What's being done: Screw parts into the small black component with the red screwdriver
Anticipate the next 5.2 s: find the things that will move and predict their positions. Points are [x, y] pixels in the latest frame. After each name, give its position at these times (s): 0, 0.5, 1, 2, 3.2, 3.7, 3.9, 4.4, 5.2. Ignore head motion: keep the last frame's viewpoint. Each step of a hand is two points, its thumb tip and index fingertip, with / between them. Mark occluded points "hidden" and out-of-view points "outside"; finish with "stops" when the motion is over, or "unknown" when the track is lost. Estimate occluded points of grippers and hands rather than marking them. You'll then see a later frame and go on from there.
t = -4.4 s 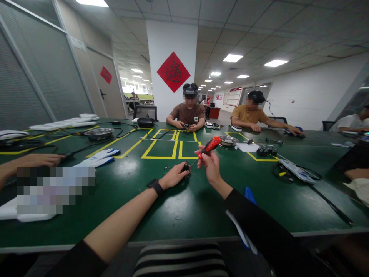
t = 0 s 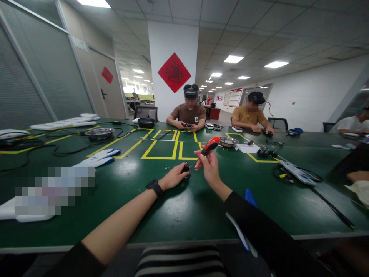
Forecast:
right hand: [202, 155]/[203, 147] [203, 154]/[204, 148] [198, 157]/[200, 149] [199, 158]/[201, 150] [198, 157]/[202, 151] [200, 155]/[200, 150] [198, 155]/[200, 151] [198, 156]/[202, 150] [197, 155]/[197, 154]

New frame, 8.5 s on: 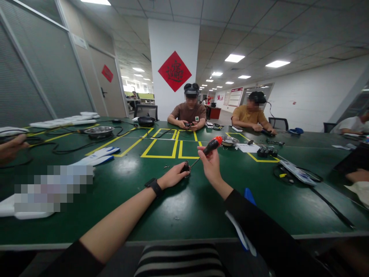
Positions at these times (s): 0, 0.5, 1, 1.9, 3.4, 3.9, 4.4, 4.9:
red and black screwdriver: [207, 150] [209, 151] [208, 150] [216, 157] [215, 157] [209, 158] [196, 160] [193, 161]
left hand: [189, 172]/[191, 170] [190, 171]/[191, 169] [190, 171]/[191, 169] [189, 178]/[188, 160] [186, 165]/[183, 151] [168, 162]/[162, 157] [168, 163]/[164, 159] [169, 163]/[165, 160]
right hand: [201, 151]/[203, 147] [201, 152]/[202, 147] [201, 152]/[200, 151] [221, 151]/[216, 157] [211, 150]/[207, 152] [204, 155]/[206, 161] [197, 157]/[195, 160] [194, 159]/[193, 161]

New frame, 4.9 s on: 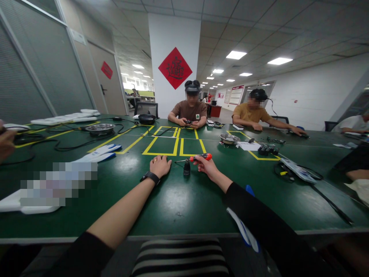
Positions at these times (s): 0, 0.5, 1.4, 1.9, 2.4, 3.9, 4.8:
red and black screwdriver: [195, 158] [194, 160] [198, 154] [203, 152] [200, 154] [195, 170] [195, 170]
left hand: [171, 160]/[167, 158] [171, 160]/[167, 159] [173, 151]/[174, 158] [168, 150]/[171, 156] [175, 153]/[177, 158] [187, 164]/[187, 167] [191, 173]/[190, 165]
right hand: [197, 157]/[195, 158] [195, 158]/[193, 159] [202, 153]/[198, 154] [205, 152]/[203, 148] [203, 153]/[200, 150] [191, 162]/[190, 162] [191, 169]/[192, 169]

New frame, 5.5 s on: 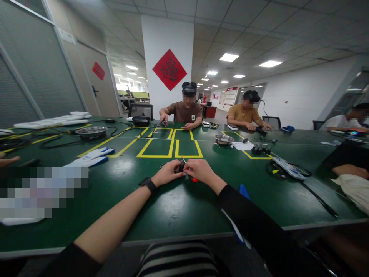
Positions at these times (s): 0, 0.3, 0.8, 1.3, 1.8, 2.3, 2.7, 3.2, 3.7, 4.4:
red and black screwdriver: [190, 172] [190, 172] [189, 170] [193, 158] [204, 151] [210, 159] [195, 154] [197, 154] [202, 151] [202, 151]
left hand: [186, 174]/[183, 171] [186, 175]/[184, 170] [186, 169]/[184, 171] [185, 170]/[185, 169] [184, 170]/[188, 168] [185, 174]/[188, 166] [186, 177]/[188, 162] [186, 174]/[187, 168] stops
right hand: [186, 172]/[186, 171] [188, 166]/[189, 165] [187, 172]/[191, 168] [193, 159]/[193, 157] [207, 150]/[209, 151] [214, 147]/[208, 156] [196, 152]/[196, 151] [200, 149]/[196, 151] [198, 153]/[197, 150] [197, 154]/[195, 149]

